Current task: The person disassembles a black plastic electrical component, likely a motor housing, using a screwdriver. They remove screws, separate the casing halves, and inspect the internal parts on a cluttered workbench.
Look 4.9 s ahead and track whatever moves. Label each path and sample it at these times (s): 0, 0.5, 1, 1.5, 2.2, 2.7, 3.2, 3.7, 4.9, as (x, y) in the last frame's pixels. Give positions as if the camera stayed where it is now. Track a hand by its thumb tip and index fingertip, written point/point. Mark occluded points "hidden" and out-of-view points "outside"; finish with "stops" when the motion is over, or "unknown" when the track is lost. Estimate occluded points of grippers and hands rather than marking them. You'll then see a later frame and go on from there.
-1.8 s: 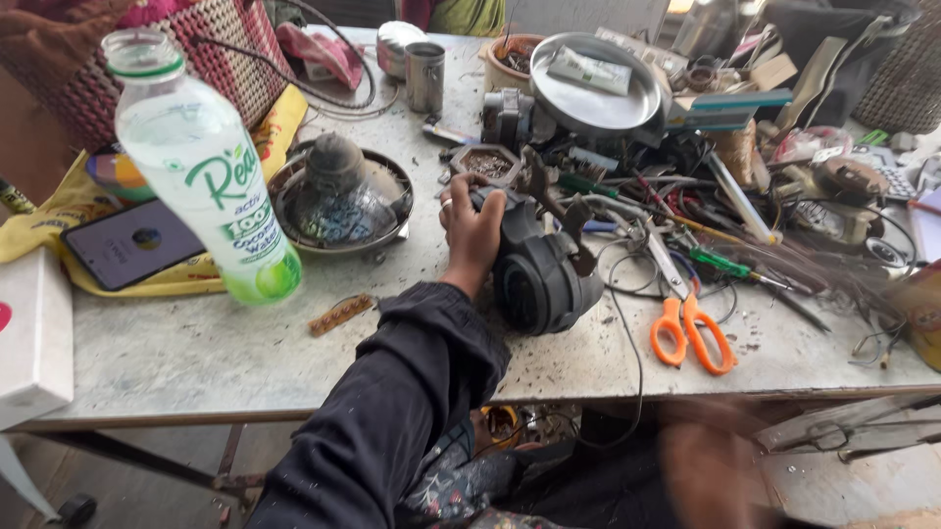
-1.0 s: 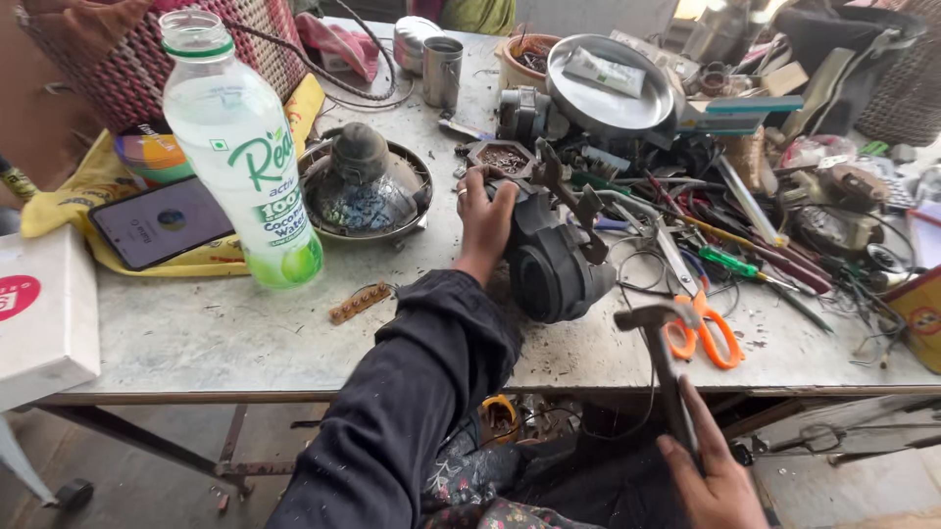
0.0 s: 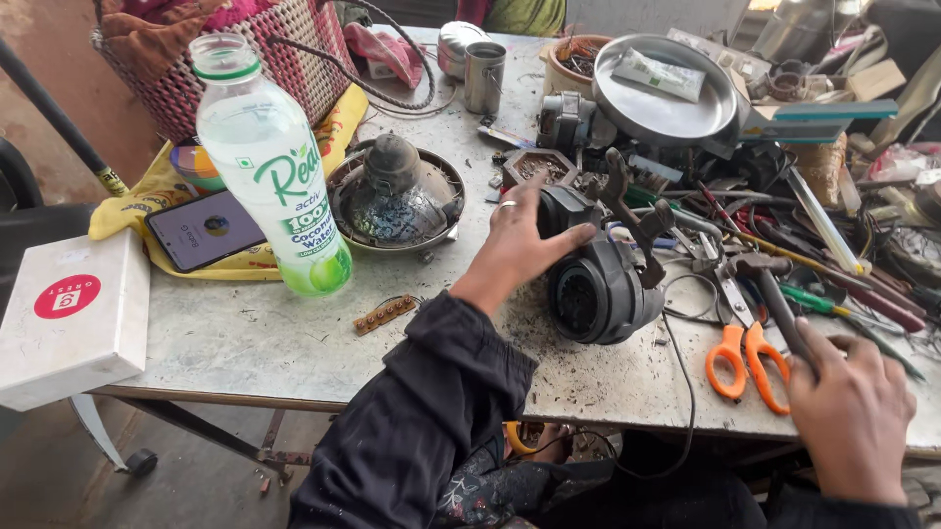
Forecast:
black twin-pod plastic housing: (591, 267) (592, 273) (597, 268) (625, 276) (614, 236) (610, 264) (575, 265) (576, 272) (607, 301)
hammer with dark handle: (791, 331) (802, 349) stops
left hand: (587, 240)/(533, 178) (526, 323)/(585, 213) (540, 277)/(571, 184) (597, 307)/(564, 214) (577, 246)/(549, 203) (584, 293)/(553, 210) (561, 273)/(552, 173) (552, 296)/(551, 182) (591, 336)/(627, 229)
right hand: (797, 362)/(806, 332) (667, 382)/(687, 337) (646, 376)/(686, 321) (677, 366)/(710, 323) (622, 344)/(693, 270) (640, 251)/(699, 189) (575, 288)/(628, 188) (578, 301)/(619, 195) (596, 375)/(614, 248)

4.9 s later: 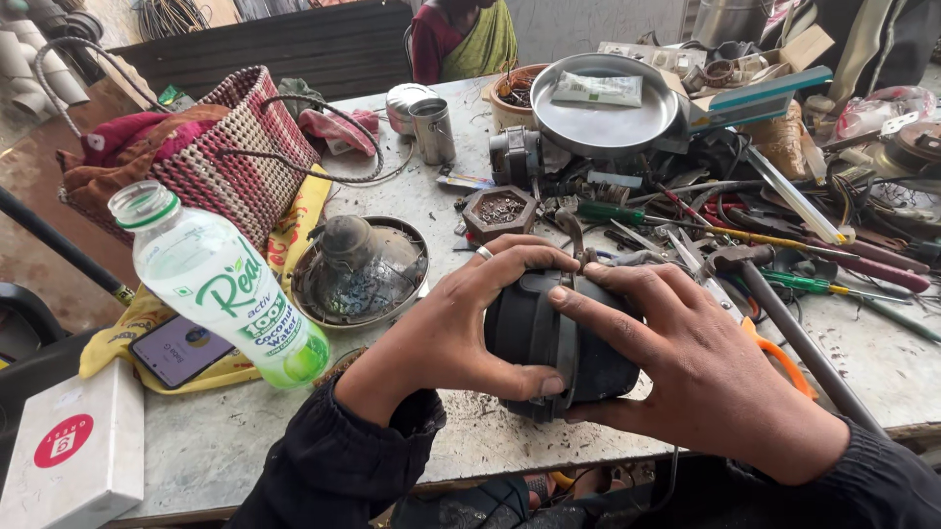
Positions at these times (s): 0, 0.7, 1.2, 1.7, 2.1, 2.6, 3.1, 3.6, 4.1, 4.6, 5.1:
black twin-pod plastic housing: (560, 345) (573, 355) (588, 354) (600, 366) (598, 371) (594, 355) (553, 299) (565, 307) (566, 307) (577, 309) (582, 304)
left hand: (547, 388)/(564, 268) (569, 406)/(591, 280) (577, 409)/(610, 290) (566, 426)/(609, 312) (568, 438)/(608, 321) (591, 399)/(617, 283) (562, 275)/(545, 203) (559, 252)/(551, 207) (539, 223)/(528, 180) (554, 200)/(548, 170) (564, 198)/(579, 175)
right hand: (573, 420)/(553, 291) (599, 433)/(589, 336) (616, 430)/(637, 365) (649, 448)/(675, 386) (652, 453)/(679, 386) (630, 431)/(650, 340) (587, 248)/(620, 202) (550, 204)/(593, 194) (553, 197)/(563, 187) (578, 174)/(587, 172) (627, 201)/(614, 165)

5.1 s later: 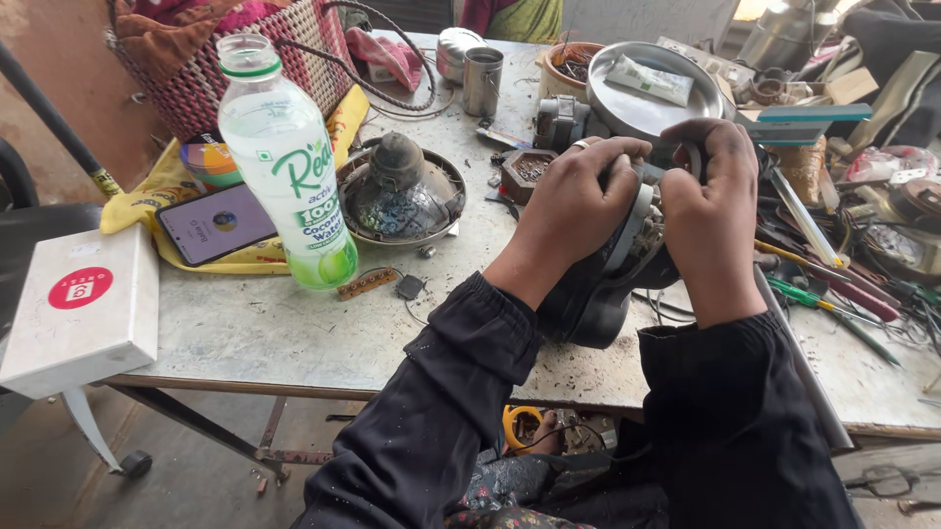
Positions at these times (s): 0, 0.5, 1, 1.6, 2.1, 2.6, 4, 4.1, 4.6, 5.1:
black twin-pod plastic housing: (615, 264) (635, 275) (650, 272) (591, 265) (589, 260) (602, 292) (552, 377) (575, 365) (593, 293) (542, 279)
left hand: (630, 160)/(644, 144) (675, 223)/(656, 194) (697, 235)/(678, 194) (627, 209)/(610, 171) (599, 209)/(592, 185) (576, 292)/(573, 254) (567, 461)/(562, 473) (592, 456)/(589, 437) (607, 346)/(594, 238) (547, 316)/(531, 192)
right hand: (682, 178)/(679, 142) (722, 210)/(739, 136) (702, 200)/(693, 148) (627, 160)/(616, 146) (640, 181)/(624, 131) (671, 269)/(658, 213) (660, 514)/(651, 484) (644, 477)/(652, 430) (605, 249)/(599, 201) (577, 221)/(571, 179)

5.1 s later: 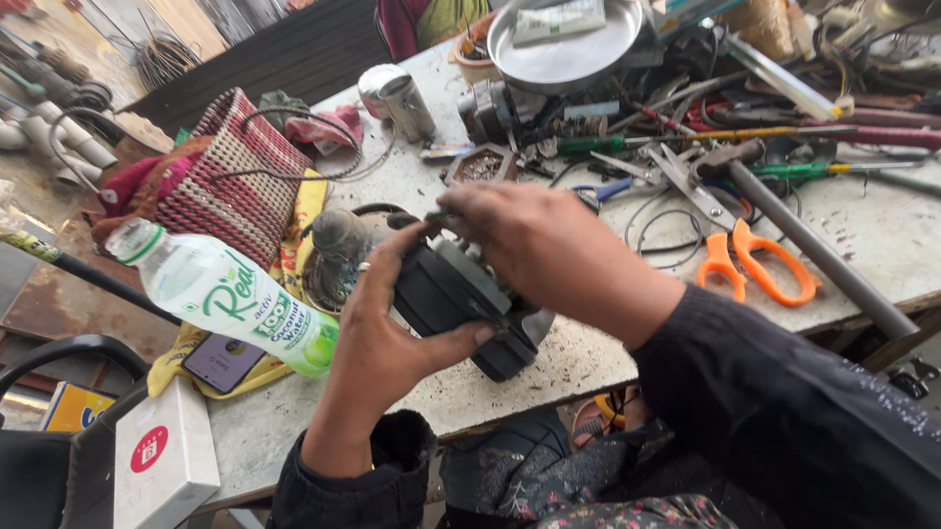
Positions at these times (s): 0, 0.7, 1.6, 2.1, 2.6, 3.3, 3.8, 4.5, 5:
black twin-pod plastic housing: (468, 301) (485, 273) (494, 239) (492, 239) (487, 229) (484, 246) (484, 256) (480, 253) (475, 257)
hammer with dark handle: (809, 238) (809, 238) (809, 238) (809, 238) (787, 208) (831, 197) (801, 214) (809, 233) (809, 233)
left hand: (491, 332)/(425, 223) (512, 300)/(409, 213) (488, 264)/(452, 225) (511, 292)/(432, 219) (470, 279)/(461, 225) (432, 257)/(470, 244) (439, 258)/(485, 250) (476, 313)/(442, 228) (481, 288)/(471, 252)
right hand: (473, 233)/(449, 197) (492, 262)/(494, 178) (649, 436)/(614, 395) (709, 469)/(682, 413) (823, 253)/(829, 217) (863, 235)/(860, 194) (826, 236)/(830, 210) (758, 287)/(769, 246) (695, 260)/(699, 235)

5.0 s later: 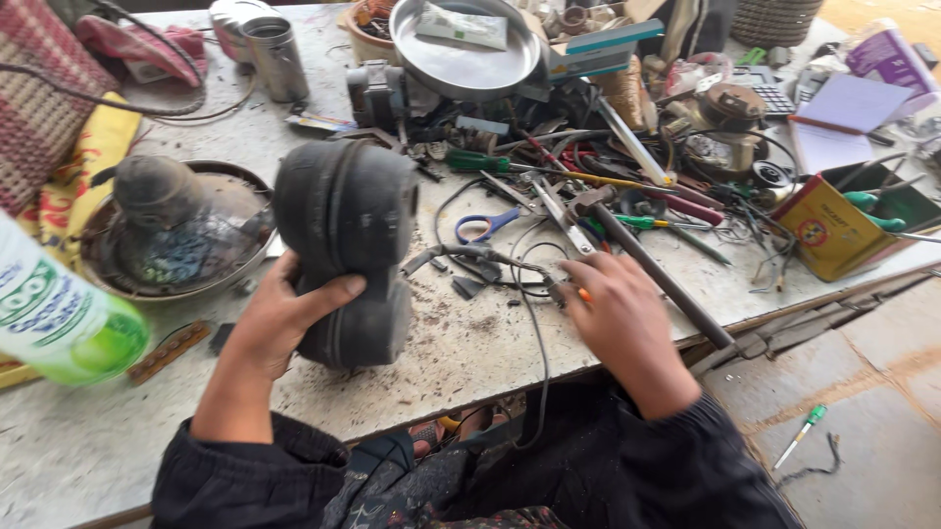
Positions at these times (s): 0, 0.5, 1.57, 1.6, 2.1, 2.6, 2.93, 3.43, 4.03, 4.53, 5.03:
black twin-pod plastic housing: (347, 250) (335, 257) (349, 247) (347, 248) (332, 239) (324, 235) (329, 236) (331, 237) (336, 256) stops
long green-handled screwdriver with yellow-sleeved shaft: (559, 173) (555, 171) hidden hidden (892, 451) (867, 432) (851, 420) (827, 402) (567, 452) (515, 521) (497, 524)
left hand: (353, 287)/(341, 244) (339, 283)/(329, 256) (346, 274)/(330, 246) (345, 273)/(325, 245) (332, 263)/(318, 239) (324, 263)/(322, 234) (330, 263)/(329, 235) (336, 260)/(318, 224) (474, 399)/(455, 301) (347, 372)/(394, 411) (341, 373)/(387, 398)
right hand: (561, 285)/(565, 262) (573, 193)/(569, 188) (924, 371)/(938, 359) unknown

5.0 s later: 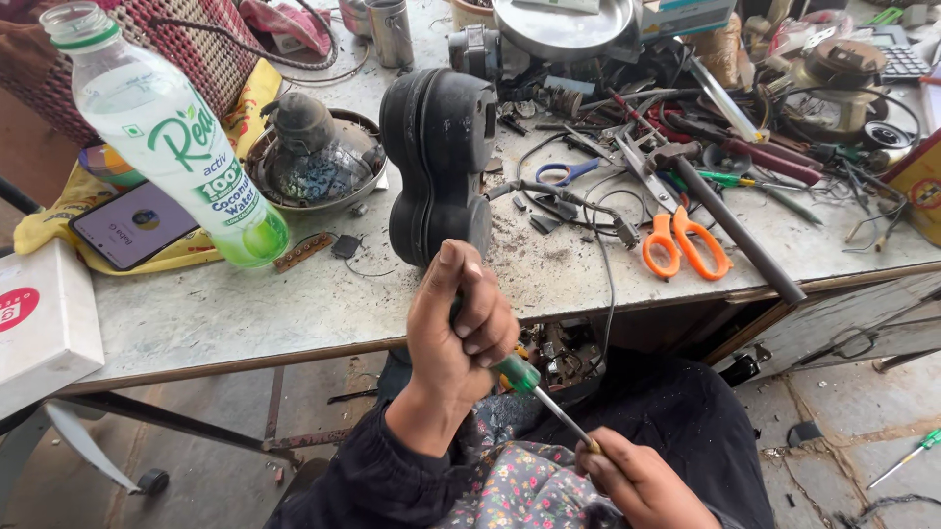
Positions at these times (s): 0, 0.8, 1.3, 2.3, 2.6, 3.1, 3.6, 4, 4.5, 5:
black twin-pod plastic housing: (438, 169) (438, 169) (438, 169) (438, 169) (438, 169) (438, 174) (412, 187) (401, 195) (448, 207) (441, 188)
long green-handled screwdriver with yellow-sleeved shaft: (556, 410) (548, 441) (556, 375) (579, 418) (585, 395) (780, 293) (780, 184) (752, 150) stops
small translucent green screwdriver: (735, 181) (735, 181) (735, 181) (735, 181) (735, 181) (735, 181) (735, 181) (733, 184) (779, 126) hidden
left hand: (440, 253)/(474, 278) (397, 319)/(470, 407) (448, 252)/(496, 266) outside outside (445, 174)/(337, 64) (400, 171)/(401, 153) (395, 180)/(407, 187) (446, 230)/(455, 204) (434, 197)/(441, 180)
right hand: (588, 466)/(584, 461) (605, 482)/(585, 470) (585, 418)/(594, 430) (654, 474)/(586, 432) (618, 500)/(581, 438) (799, 407)/(793, 344) (813, 213)/(797, 180) (728, 205)/(728, 179) (804, 142)/(810, 141) (791, 263)/(803, 235)

